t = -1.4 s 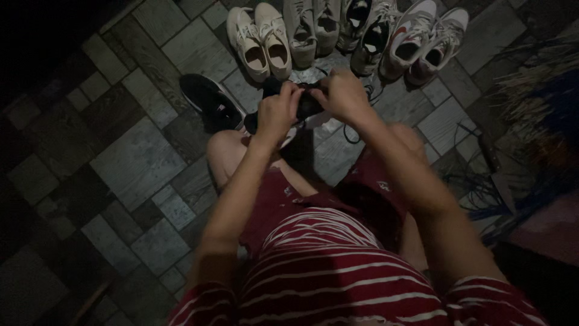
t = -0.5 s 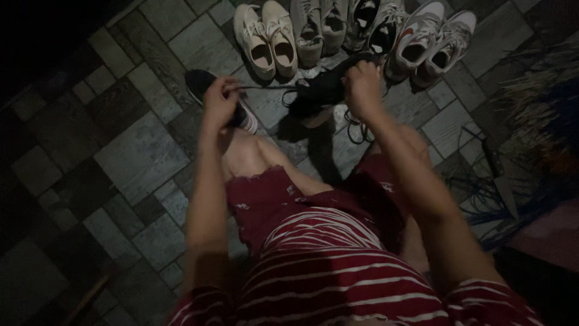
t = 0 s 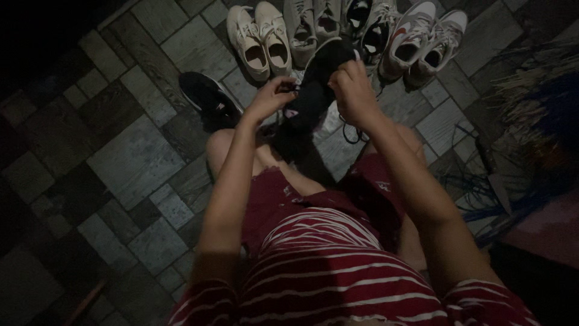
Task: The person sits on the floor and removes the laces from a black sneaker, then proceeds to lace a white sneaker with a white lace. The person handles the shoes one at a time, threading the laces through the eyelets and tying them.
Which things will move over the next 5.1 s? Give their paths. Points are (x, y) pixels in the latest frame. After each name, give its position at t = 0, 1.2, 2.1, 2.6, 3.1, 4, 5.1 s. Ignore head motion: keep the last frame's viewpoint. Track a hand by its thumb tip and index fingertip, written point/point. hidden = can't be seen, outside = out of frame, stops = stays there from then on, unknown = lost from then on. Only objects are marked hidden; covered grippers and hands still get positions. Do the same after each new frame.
black sneaker with pink swoosh: (318, 86) (303, 109) (312, 106) (302, 114) (307, 112) (299, 136) (324, 100)
black shoelace: (295, 89) (318, 94) (327, 86) (307, 94) (331, 82) (315, 88) (352, 71)
left hand: (295, 94)/(295, 78) (298, 83)/(294, 70) (315, 77)/(305, 60) (303, 68)/(293, 78) (302, 64)/(295, 77) (309, 86)/(309, 91) (291, 97)/(312, 99)
right hand: (331, 84)/(333, 80) (316, 94)/(320, 92) (329, 83)/(340, 86) (309, 99)/(308, 88) (334, 60)/(337, 61) (320, 77)/(318, 73) (380, 54)/(378, 54)

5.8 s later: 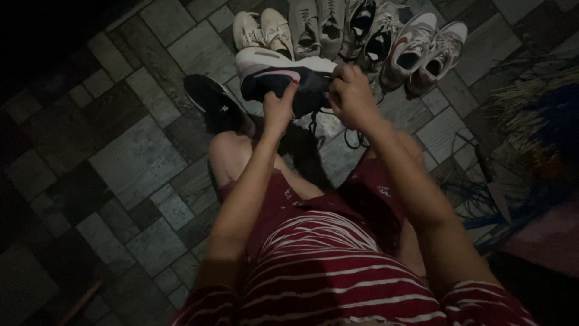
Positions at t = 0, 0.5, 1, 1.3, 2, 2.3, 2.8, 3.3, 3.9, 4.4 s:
black sneaker with pink swoosh: (285, 81) (274, 84) (273, 78) (273, 76) (264, 89) (255, 89) (273, 79) (282, 80) (269, 76) (280, 80)
black shoelace: (321, 107) (339, 96) (303, 111) (314, 113) (323, 119) (308, 122) (303, 125) (306, 126) (303, 118) (306, 120)
left hand: (295, 83)/(290, 96) (273, 84)/(270, 105) (283, 80)/(276, 91) (279, 80)/(273, 91) (270, 94)/(263, 100) (249, 84)/(249, 102) (260, 75)/(256, 87) (265, 76)/(267, 85) (255, 76)/(253, 87) (269, 80)/(267, 95)
right hand: (330, 97)/(333, 90) (408, 61)/(402, 68) (313, 97)/(325, 94) (341, 83)/(343, 90) (433, 62)/(429, 68) (367, 77)/(365, 77) (306, 103)/(311, 98) (305, 109)/(317, 99) (311, 104)/(309, 113) (304, 105)/(308, 106)

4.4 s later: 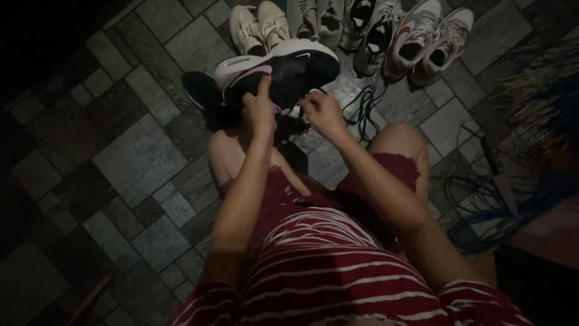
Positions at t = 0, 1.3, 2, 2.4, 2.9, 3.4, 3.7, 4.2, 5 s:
black sneaker with pink swoosh: (277, 76) (249, 78) (284, 80) (263, 73) (272, 68) (289, 66) (267, 63) (227, 59) (234, 59)
black sneaker with pink swoosh: (205, 97) (205, 97) (205, 97) (205, 97) (205, 97) (205, 97) (205, 97) (205, 97) (275, 82)
black shoelace: (305, 116) (307, 110) (314, 113) (343, 92) (334, 110) (320, 104) (322, 108) (316, 113) (363, 138)
left hand: (265, 76)/(265, 92) (243, 78)/(257, 99) (272, 84)/(285, 107) (257, 77)/(266, 97) (260, 73)/(271, 95) (276, 76)/(280, 85) (268, 68)/(270, 91) (193, 87)/(208, 73) (213, 86)/(223, 74)
right hand: (302, 101)/(307, 102) (327, 98)/(337, 86) (314, 103)/(314, 104) (380, 102)/(375, 101) (340, 84)/(350, 68) (325, 92)/(322, 95) (333, 110)/(331, 116) (319, 105)/(320, 96) (295, 113)/(294, 102)

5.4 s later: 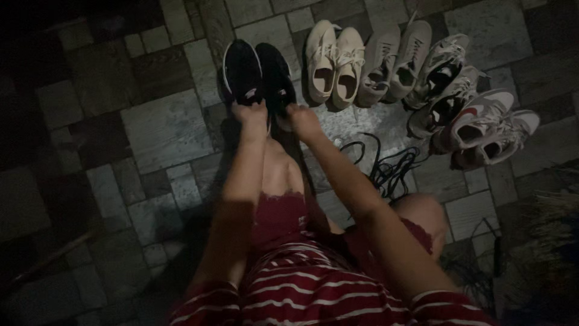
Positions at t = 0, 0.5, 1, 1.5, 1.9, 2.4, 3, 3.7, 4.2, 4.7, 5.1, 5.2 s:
black sneaker with pink swoosh: (242, 76) (233, 94) (189, 106) stops
black sneaker with pink swoosh: (277, 81) (212, 85) stops
cream-white sneaker: (320, 62) (320, 62) (295, 84) (289, 87) (299, 94) (290, 94) (290, 95) (289, 92) (277, 93) (292, 111) (293, 119) (291, 120)
white shoelace: (322, 51) (322, 51) (322, 51) (304, 84) (318, 95) (308, 95) (310, 100) (317, 105) (298, 99) (309, 111) (316, 110) (314, 109)
left hand: (227, 99)/(240, 91) (241, 91)/(241, 82) (289, 103)/(275, 100) (277, 110)/(291, 96) (293, 115)/(295, 100) (282, 111)/(287, 100) (282, 113)/(289, 104) (292, 110)/(284, 94) (276, 115)/(277, 102) (286, 110)/(298, 113) stops
right hand: (294, 117)/(291, 112) (317, 101)/(318, 86) (303, 119)/(308, 120) (317, 152)/(318, 143) (334, 101)/(332, 96) (344, 120)/(335, 119) (329, 112)/(329, 112) (327, 114)/(333, 101) (343, 94)/(345, 90) (314, 120)/(307, 109) (341, 87)/(339, 82) (335, 98)/(329, 86)

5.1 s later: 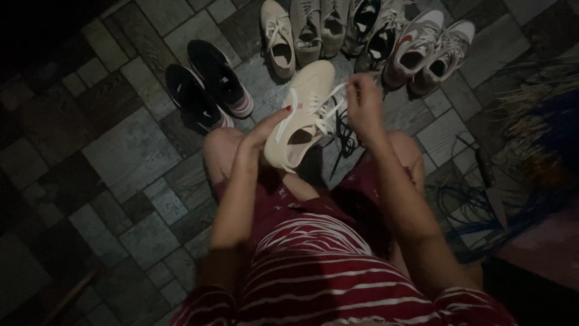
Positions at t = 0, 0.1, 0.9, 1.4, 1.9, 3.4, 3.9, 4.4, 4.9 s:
cream-white sneaker: (301, 115) (300, 115) (304, 127) (305, 118) (303, 123) (301, 88) (306, 91) (307, 96) (311, 107)
white shoelace: (324, 107) (322, 105) (323, 130) (332, 108) (320, 121) (322, 97) (325, 98) (328, 103) (332, 114)
left hand: (289, 108)/(304, 113) (289, 108)/(304, 112) (299, 118)/(312, 117) (291, 118)/(302, 121) (290, 120)/(302, 121) (289, 111)/(296, 99) (299, 116)/(298, 96) (301, 109)/(301, 98) (307, 125)/(301, 103)
right hand: (348, 86)/(346, 81) (342, 96)/(336, 84) (319, 128)/(313, 118) (383, 73)/(379, 72) (316, 126)/(308, 116) (336, 111)/(335, 102) (334, 105)/(338, 103) (344, 108)/(343, 111) (354, 109)/(354, 106)

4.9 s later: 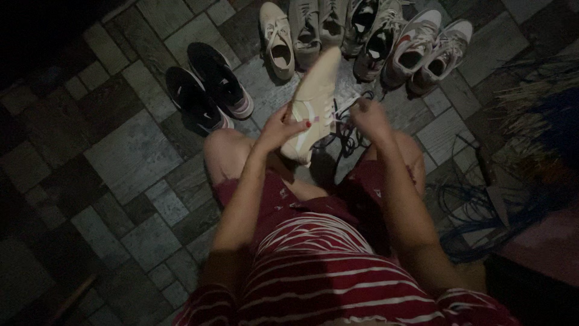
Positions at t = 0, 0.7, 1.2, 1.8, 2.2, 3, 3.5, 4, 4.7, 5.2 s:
cream-white sneaker: (311, 106) (294, 96) (282, 93) (277, 94) (299, 106) (303, 106) (311, 110) (327, 113) (318, 111) (322, 103)
white shoelace: (332, 113) (314, 105) (308, 102) (297, 99) (316, 102) (326, 101) (326, 108) (332, 105) (315, 110) (330, 101)
left hand: (307, 124)/(301, 103) (287, 122)/(292, 108) (273, 119)/(277, 108) (263, 112)/(274, 102) (288, 113)/(299, 111) (293, 111)/(301, 111) (312, 126)/(291, 85) (319, 122)/(317, 97) (306, 111)/(310, 98) (304, 109)/(310, 93)
right hand: (354, 107)/(354, 105) (332, 117)/(327, 100) (384, 84)/(382, 82) (360, 92)/(367, 81) (323, 115)/(317, 106) (339, 111)/(338, 93) (331, 98)/(332, 95) (347, 89)/(344, 89) (326, 109)/(319, 95) (380, 69)/(377, 65)

